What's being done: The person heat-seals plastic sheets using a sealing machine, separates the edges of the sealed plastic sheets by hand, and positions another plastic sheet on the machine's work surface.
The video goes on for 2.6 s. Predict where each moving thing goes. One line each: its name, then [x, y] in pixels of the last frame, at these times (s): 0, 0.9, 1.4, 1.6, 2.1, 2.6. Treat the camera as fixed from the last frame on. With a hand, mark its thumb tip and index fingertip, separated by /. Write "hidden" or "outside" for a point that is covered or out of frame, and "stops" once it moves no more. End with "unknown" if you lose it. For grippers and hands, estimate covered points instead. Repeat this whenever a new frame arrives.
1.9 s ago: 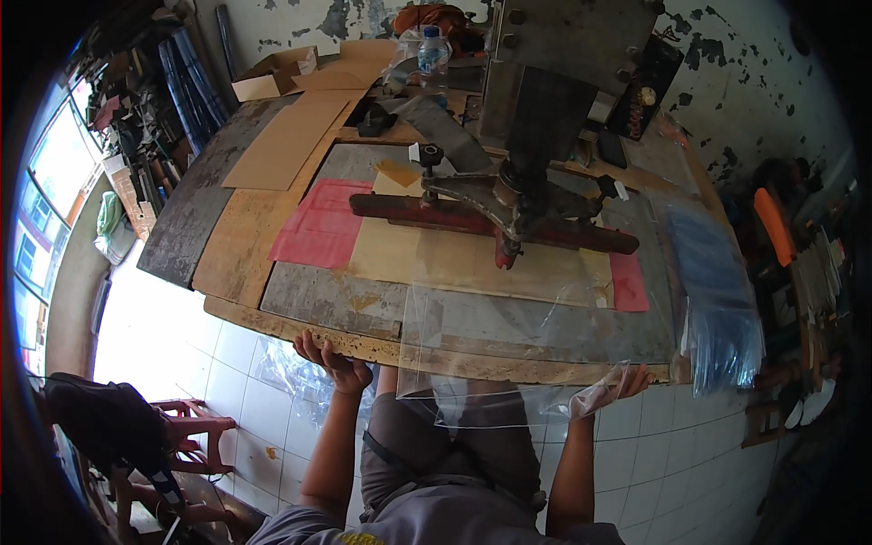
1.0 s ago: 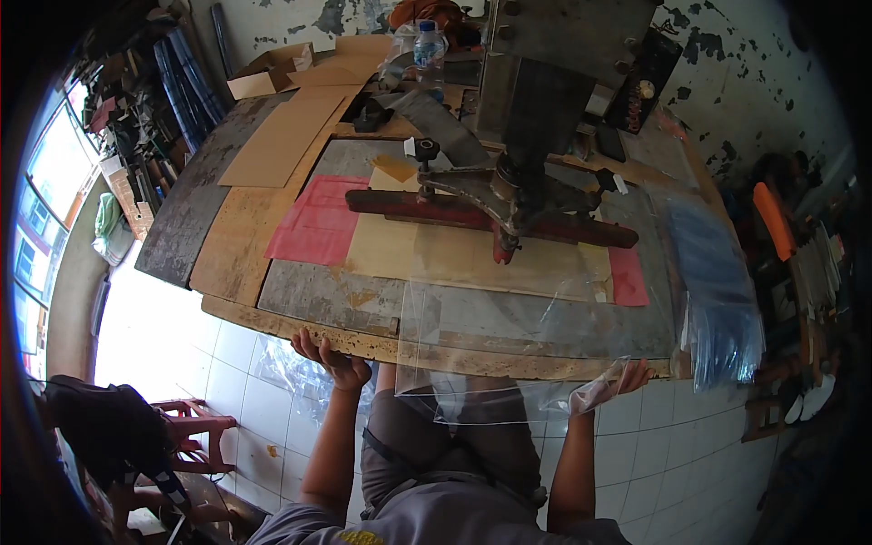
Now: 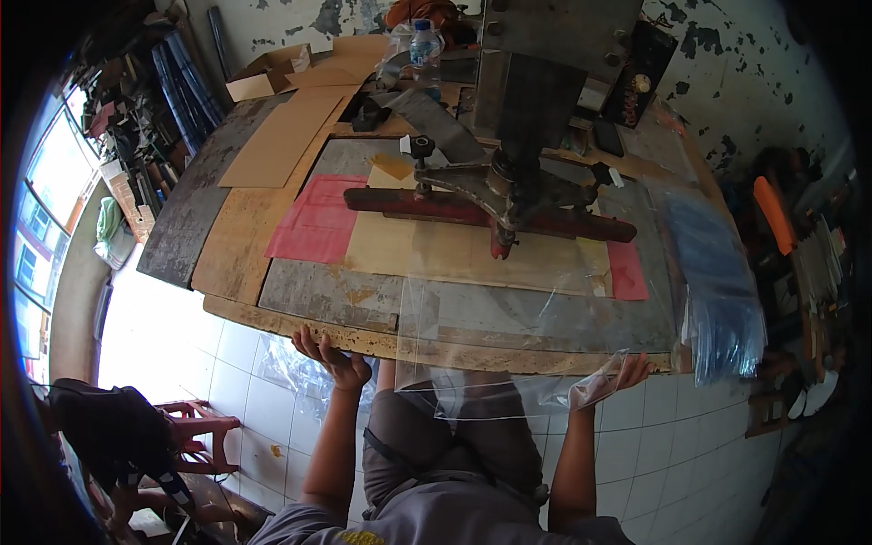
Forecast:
left hand: [354, 351]/[322, 332] [408, 267]/[412, 246] [412, 270]/[417, 249] [412, 275]/[415, 254] [414, 281]/[411, 252] [415, 281]/[403, 243]
right hand: [601, 384]/[632, 353] [608, 270]/[595, 244] [585, 275]/[583, 255] [583, 277]/[583, 259] [584, 276]/[586, 259] [596, 280]/[597, 267]

